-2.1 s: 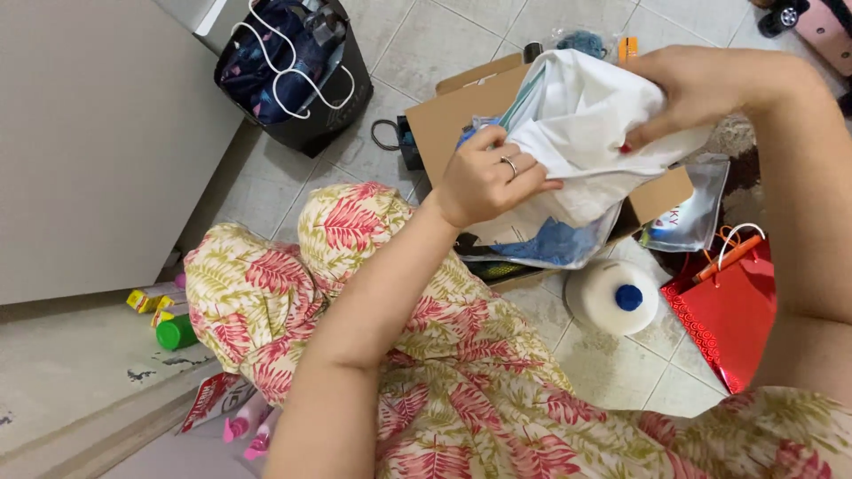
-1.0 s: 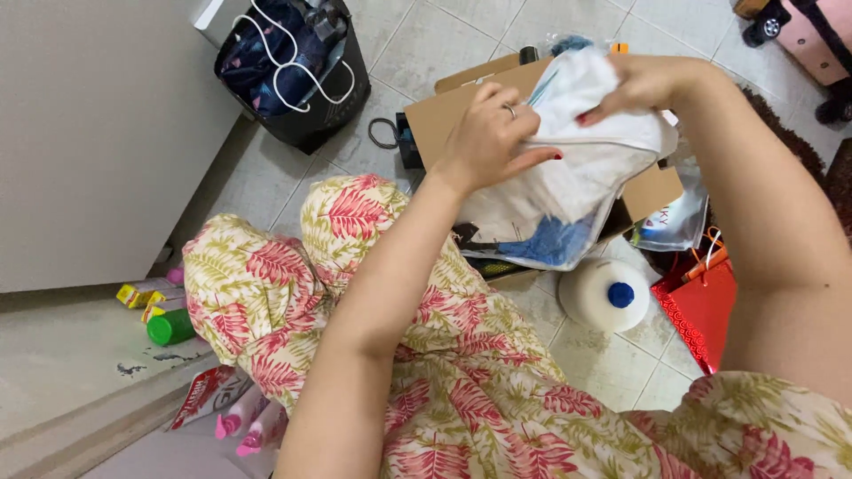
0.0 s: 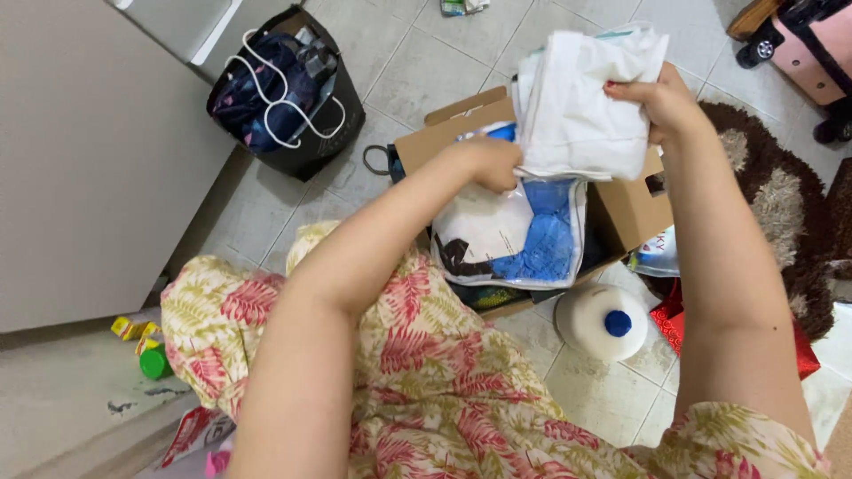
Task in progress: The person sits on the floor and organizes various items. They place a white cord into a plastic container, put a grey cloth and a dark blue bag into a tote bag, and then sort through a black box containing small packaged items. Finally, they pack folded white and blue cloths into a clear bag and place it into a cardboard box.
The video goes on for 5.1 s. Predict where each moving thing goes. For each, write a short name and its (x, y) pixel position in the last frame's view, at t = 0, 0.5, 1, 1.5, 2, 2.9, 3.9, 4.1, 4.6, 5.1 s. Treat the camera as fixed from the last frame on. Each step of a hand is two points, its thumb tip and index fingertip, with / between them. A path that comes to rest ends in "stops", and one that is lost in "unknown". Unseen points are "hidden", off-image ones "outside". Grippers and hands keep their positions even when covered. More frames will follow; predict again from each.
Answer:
folded white cloths: (588, 104) (577, 55) (593, 102) (592, 98) (670, 132) (585, 243) (550, 253) (552, 245) (553, 198) (569, 205)
clear zippered bag with blue and white contents: (509, 220) (508, 205) (519, 212) (520, 212) (556, 213) (481, 186) (481, 193) (482, 187) (516, 173) (535, 178)
left hand: (503, 180)/(510, 170) (516, 179)/(511, 179) (521, 161)/(518, 152) (564, 139)/(538, 135) (638, 140)/(613, 117) (564, 230)/(567, 187) (570, 238)/(571, 215) (570, 234)/(570, 219) (581, 240)/(581, 231) (567, 255)/(565, 257)
right hand: (606, 89)/(610, 60) (629, 52)/(612, 42) (611, 124)/(614, 107) (606, 126)/(608, 96) (664, 180)/(660, 158) (596, 269)/(616, 234) (591, 263)/(609, 226) (581, 239)/(606, 209) (597, 211)/(607, 206) (618, 221)/(622, 218)

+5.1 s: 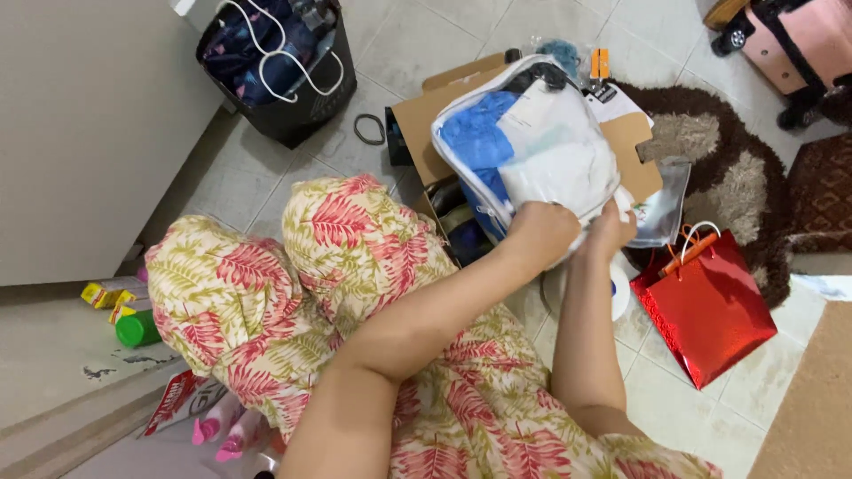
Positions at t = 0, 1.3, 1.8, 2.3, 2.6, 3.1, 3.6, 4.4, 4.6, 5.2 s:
folded white cloths: (559, 176) (498, 154) (514, 176) (496, 171) (495, 167) (528, 156) (539, 158) hidden hidden hidden
clear zippered bag with blue and white contents: (526, 149) (488, 154) (494, 171) (490, 169) (491, 168) (521, 170) (515, 171) (576, 149) (579, 149) (632, 162)
left hand: (559, 224)/(556, 227) (564, 228)/(567, 201) (543, 202)/(537, 129) (547, 230)/(567, 160) (547, 220)/(565, 153) (564, 239)/(579, 196) (560, 233)/(575, 211) (539, 84)/(527, 51) (566, 151)/(544, 92) (550, 123)/(557, 103)
right hand: (606, 192)/(610, 189) (485, 209)/(480, 141) (550, 260)/(549, 249) (479, 248)/(489, 236) (514, 271)/(513, 267) (581, 244)/(583, 242) (622, 153)/(623, 157) (630, 192)/(625, 166) (627, 192)/(630, 173) (664, 209)/(698, 186)

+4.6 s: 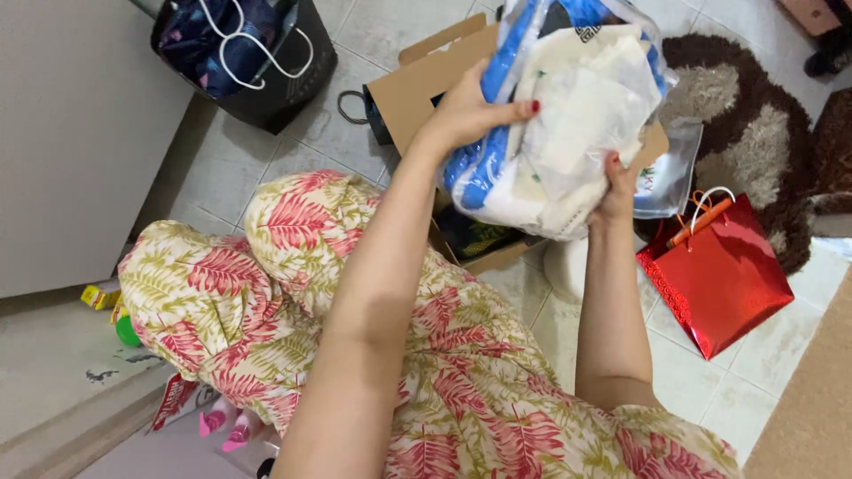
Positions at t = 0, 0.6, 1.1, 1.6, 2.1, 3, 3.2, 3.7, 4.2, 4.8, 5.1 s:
clear zippered bag with blue and white contents: (556, 113) (613, 122) (703, 113) (650, 98) (679, 112) (627, 130) (596, 112) (537, 171) (522, 174) (533, 188) (538, 199)
brown cardboard box: (490, 146) (490, 146) (490, 146) (512, 153) (511, 128) (502, 139) (509, 143) (513, 121) stops
white-trimmed clear pouch with pale green cloth: hidden hidden (490, 157) (512, 172) (510, 129) (462, 142) stops
dark blue and yellow mesh bag: (482, 239) (482, 239) (482, 239) (482, 239) (537, 199) (510, 229) (537, 223) (549, 214) (548, 223) (484, 206) (484, 206)
left hand: (535, 116)/(511, 53) (518, 86)/(529, 64) (510, 171)/(472, 162) (522, 207)/(503, 195) (522, 237)/(508, 195) (517, 233)/(519, 201) (516, 236)/(519, 221) (521, 233)/(521, 218) (525, 256)/(522, 254) (486, 179)/(475, 175) (488, 172)/(475, 179)
right hand: (611, 155)/(617, 134) (650, 171)/(688, 143) (772, 175)/(779, 173) (689, 150)/(749, 96) (728, 164)/(772, 126) (660, 146)/(664, 106) (645, 128)/(653, 86) (612, 172)/(586, 136) (585, 190)/(547, 142) (565, 208)/(524, 159) (525, 186)/(521, 151)

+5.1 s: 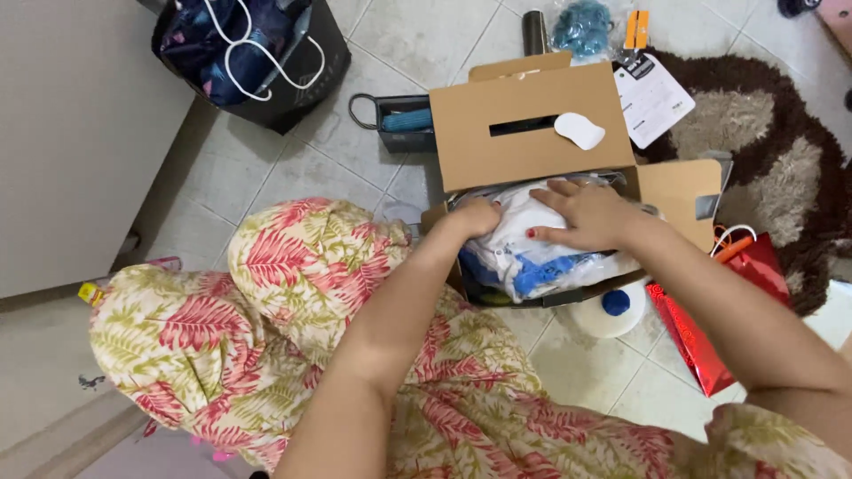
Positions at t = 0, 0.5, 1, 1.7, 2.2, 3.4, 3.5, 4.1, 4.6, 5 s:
clear zippered bag with blue and white contents: (552, 239) (541, 248) (539, 244) (552, 238) (549, 236) (554, 232) (553, 229) (554, 219) (560, 233) (548, 223)
brown cardboard box: (535, 180) (535, 180) (535, 180) (535, 180) (535, 180) (535, 180) (535, 180) (544, 160) (552, 166) (548, 166)
white-trimmed clear pouch with pale green cloth: (539, 182) (534, 188) (533, 186) (537, 184) (552, 178) (544, 173) (545, 171) (568, 162) (593, 163) (582, 165)
left hand: (500, 200)/(486, 203) (536, 295)/(525, 211) (548, 306)/(555, 218) (533, 259)/(559, 220) (519, 267)/(557, 215) (526, 259)/(564, 208) (524, 259)/(565, 208) (517, 172)/(522, 166) (534, 182)/(527, 178) (522, 179)/(523, 178)
right hand: (539, 233)/(538, 189) (564, 203)/(552, 186) (549, 194)/(543, 182) (570, 192)/(569, 184) (517, 183)/(506, 175) (520, 182)/(502, 168) (520, 185)/(505, 172) (551, 270)/(547, 192) (595, 252)/(550, 207) (577, 231)/(534, 200)

